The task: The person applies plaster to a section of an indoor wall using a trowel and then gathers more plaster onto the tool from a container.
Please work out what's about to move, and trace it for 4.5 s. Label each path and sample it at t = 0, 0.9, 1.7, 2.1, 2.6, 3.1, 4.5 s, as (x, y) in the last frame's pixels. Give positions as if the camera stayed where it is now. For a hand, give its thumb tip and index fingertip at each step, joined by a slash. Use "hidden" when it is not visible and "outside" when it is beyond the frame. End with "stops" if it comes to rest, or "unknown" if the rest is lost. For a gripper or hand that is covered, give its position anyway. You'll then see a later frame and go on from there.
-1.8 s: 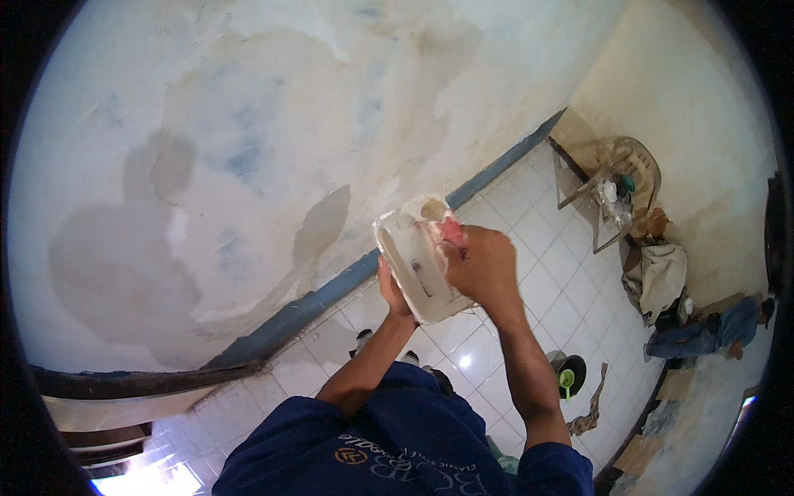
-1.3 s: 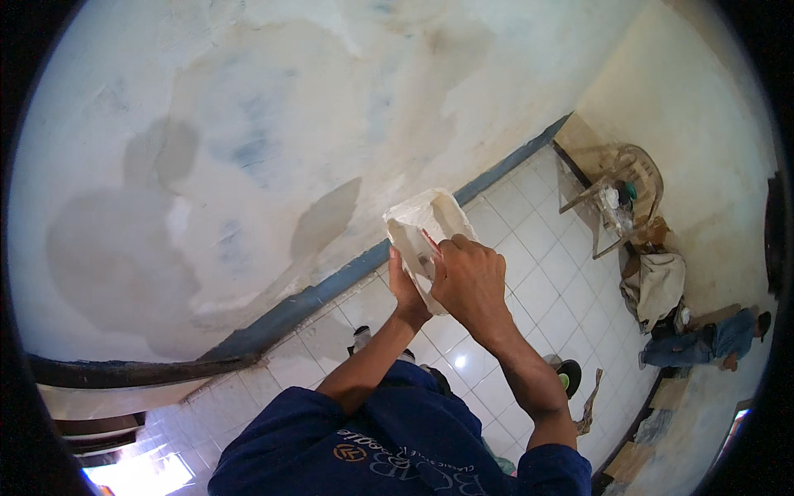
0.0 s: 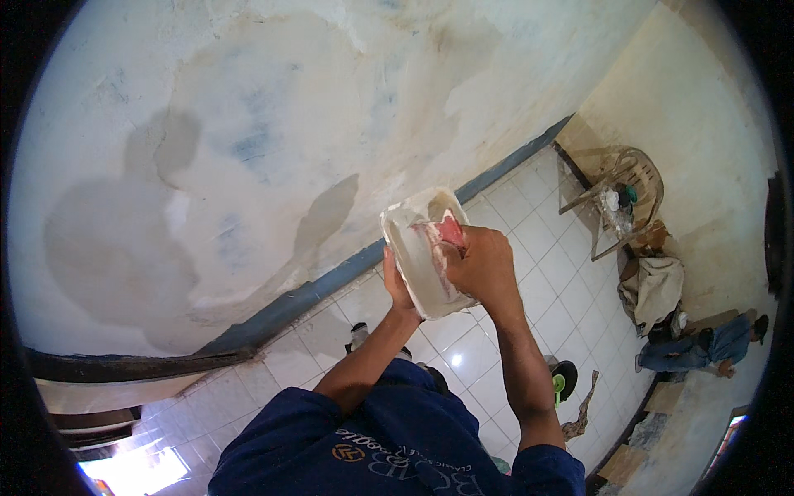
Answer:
red plastic putty scraper: (443, 238) (437, 240) (436, 243) (432, 246) (462, 232) (435, 239) (428, 241)
right hand: (448, 247)/(456, 248) (445, 251)/(454, 251) (442, 255)/(450, 254) (441, 256)/(450, 256) (469, 243)/(479, 248) (438, 251)/(447, 255) (434, 251)/(442, 250)

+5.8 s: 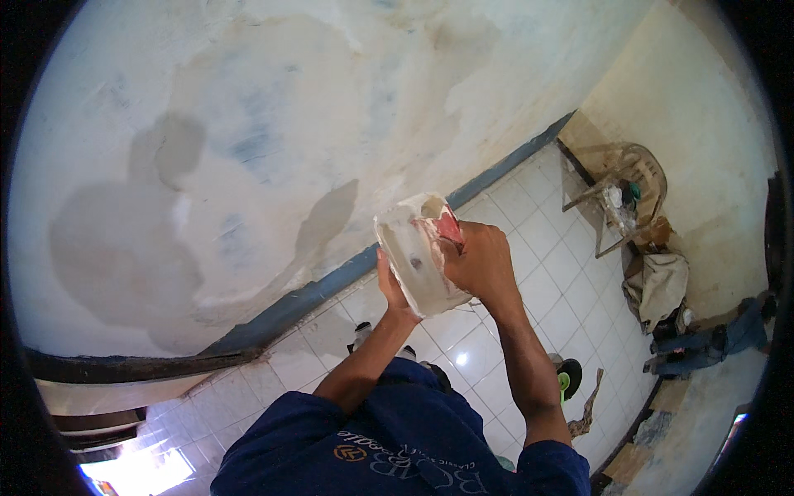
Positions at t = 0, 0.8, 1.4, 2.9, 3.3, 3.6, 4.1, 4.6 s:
red plastic putty scraper: (443, 232) (421, 241) (458, 226) (424, 237) (423, 236) (433, 232) (415, 241) (423, 236)
right hand: (445, 244)/(455, 244) (432, 248)/(440, 246) (462, 235)/(470, 237) (431, 247)/(440, 248) (428, 246)/(436, 245) (438, 242)/(447, 242) (423, 252)/(436, 252) (432, 247)/(441, 245)

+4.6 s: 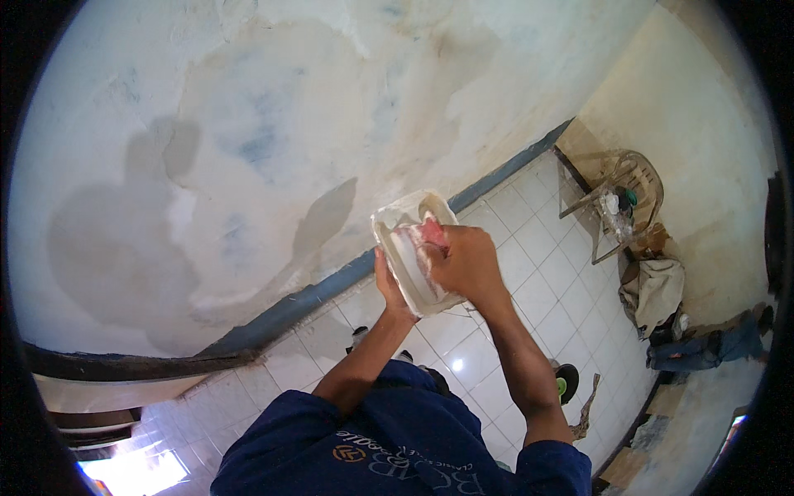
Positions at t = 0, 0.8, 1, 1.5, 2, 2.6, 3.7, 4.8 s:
red plastic putty scraper: (424, 238) (451, 225) (427, 238) (439, 231) (453, 226) (427, 240) stops
right hand: (433, 249)/(442, 247) (453, 233)/(463, 235) (437, 251)/(446, 254) (441, 239)/(452, 238) (456, 235)/(466, 237) (433, 251)/(444, 256) (431, 242)/(437, 240) (432, 248)/(442, 254)

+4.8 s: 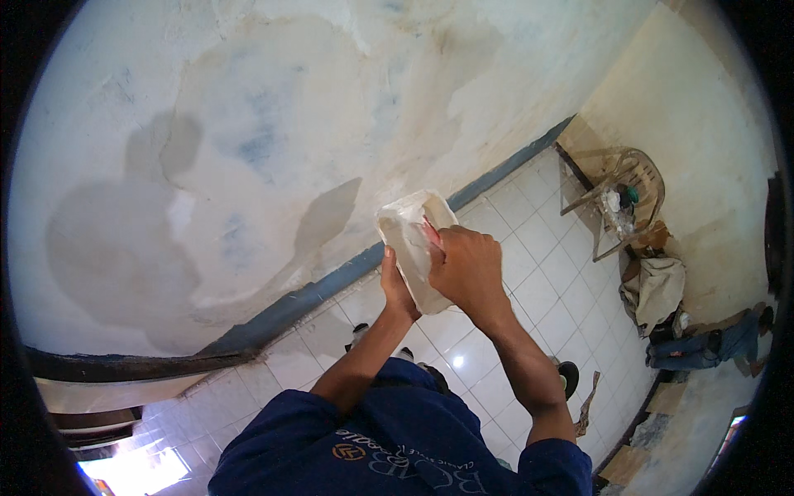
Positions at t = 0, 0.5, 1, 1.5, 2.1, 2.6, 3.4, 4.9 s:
white plastic plaster tub: (423, 250) (421, 253) (424, 255) (422, 255) (422, 251) (418, 251) (412, 250) (403, 246)
red plastic putty scraper: (429, 236) (437, 232) (443, 228) (437, 233) (431, 235) (435, 230) (423, 231) (488, 196)
left hand: (382, 246)/(417, 225) (378, 248)/(416, 222) (377, 248)/(417, 222) (377, 249)/(412, 226) (381, 247)/(413, 226) (373, 244)/(415, 219) (367, 246)/(407, 219) (360, 250)/(387, 223)
right hand: (434, 247)/(445, 254) (439, 242)/(448, 241) (445, 239)/(453, 238) (439, 244)/(449, 244) (437, 248)/(447, 251) (437, 239)/(445, 237) (426, 242)/(435, 242) (503, 199)/(502, 202)

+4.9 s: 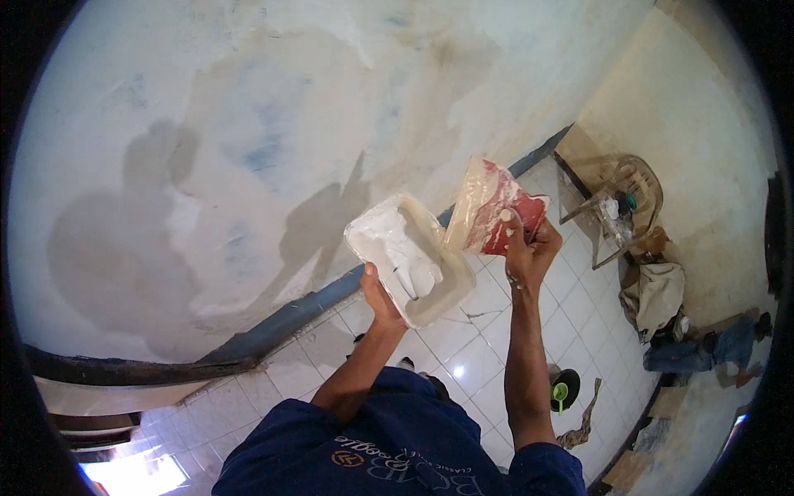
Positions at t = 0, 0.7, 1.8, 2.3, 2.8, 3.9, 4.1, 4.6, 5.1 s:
white plastic plaster tub: (409, 259) (404, 250) (426, 252) (424, 261) (420, 260) (429, 263) (431, 264) (443, 266) (446, 276)
red plastic putty scraper: (494, 211) (473, 273) (478, 232) (449, 242) (446, 244) (416, 259) (435, 249) (444, 263) (447, 274)
left hand: (368, 264)/(392, 236) (357, 238)/(399, 214) (396, 262)/(419, 235) (395, 266)/(424, 234) (381, 261)/(422, 231) (388, 261)/(424, 240) (391, 258)/(426, 236) (394, 259)/(435, 237) (406, 264)/(439, 252)
right hand: (508, 213)/(507, 216) (486, 304)/(480, 283) (490, 238)/(489, 220) (460, 256)/(458, 241) (451, 255)/(455, 248) (437, 273)/(433, 248) (445, 265)/(444, 236) (461, 252)/(464, 243) (462, 262)/(459, 257)

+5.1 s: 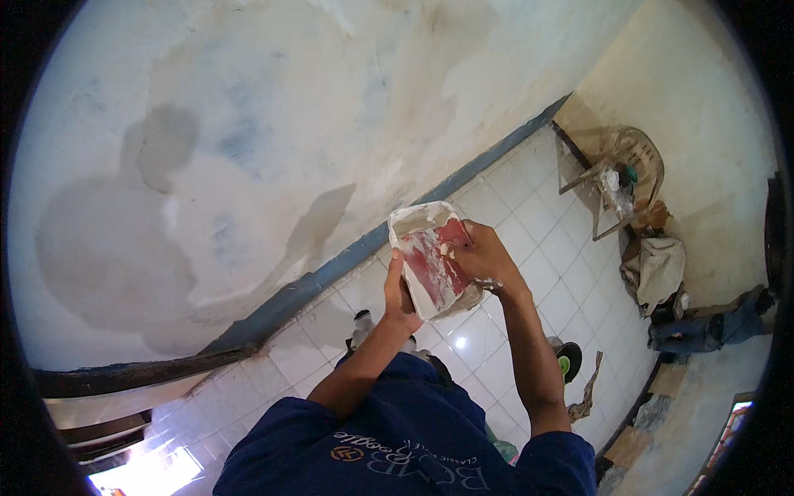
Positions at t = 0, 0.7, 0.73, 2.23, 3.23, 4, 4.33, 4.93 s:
white plastic plaster tub: (433, 260) (417, 264) (417, 264) (325, 324) (315, 329) stops
red plastic putty scraper: (434, 259) (436, 292) (436, 292) (381, 246) (385, 245) (364, 257) (393, 233) (369, 239)
left hand: (391, 249)/(426, 235) (392, 264)/(420, 252) (391, 266)/(419, 255) (300, 319)/(333, 309) (290, 326)/(324, 315) (288, 325)/(320, 313) stops
right hand: (448, 246)/(446, 241) (447, 280)/(444, 281) (447, 281)/(444, 282) (380, 252)/(381, 250) (385, 255)/(382, 253) (365, 264)/(367, 256) (390, 237)/(395, 230) (363, 248)/(367, 240)

